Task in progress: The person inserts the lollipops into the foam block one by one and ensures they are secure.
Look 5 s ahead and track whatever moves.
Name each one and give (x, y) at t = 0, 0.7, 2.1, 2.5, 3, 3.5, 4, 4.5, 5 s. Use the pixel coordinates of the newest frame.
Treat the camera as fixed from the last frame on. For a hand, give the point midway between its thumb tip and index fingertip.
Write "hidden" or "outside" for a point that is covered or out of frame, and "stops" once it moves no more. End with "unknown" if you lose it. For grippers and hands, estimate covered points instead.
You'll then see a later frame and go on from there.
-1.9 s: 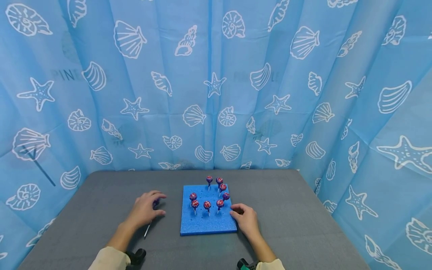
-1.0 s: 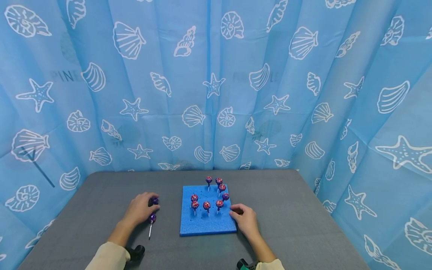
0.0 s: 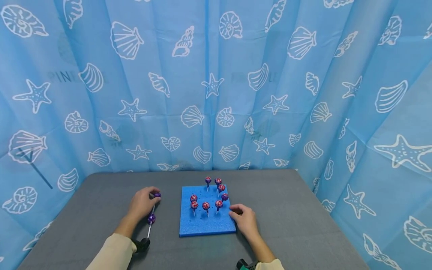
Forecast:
purple lollipop: (157, 198) (168, 185) (184, 182) (187, 183) (192, 183) (195, 184) (199, 183) stops
left hand: (163, 195) (174, 181) (187, 179) (189, 180) (194, 180) (198, 180) (203, 180) stops

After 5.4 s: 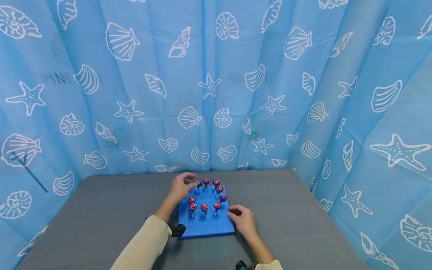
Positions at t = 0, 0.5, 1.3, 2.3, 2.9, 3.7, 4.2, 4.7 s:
purple lollipop: (146, 219) (146, 219) (146, 219) (146, 219) (146, 219) (148, 221) (151, 219) (157, 209)
left hand: (200, 180) (187, 184) (181, 198) (168, 206) (160, 215) (156, 220) (159, 216) (162, 204)

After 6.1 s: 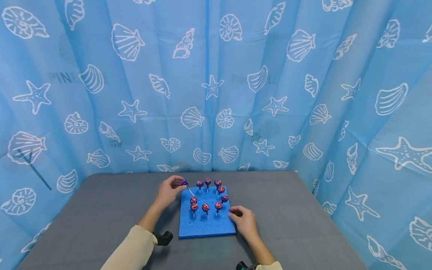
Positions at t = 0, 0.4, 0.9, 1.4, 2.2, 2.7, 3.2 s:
purple lollipop: (186, 185) (190, 188) (193, 189) (196, 190) (197, 186) (195, 187) (198, 190)
left hand: (189, 183) (193, 185) (197, 186) (201, 187) (202, 185) (199, 184) (202, 188)

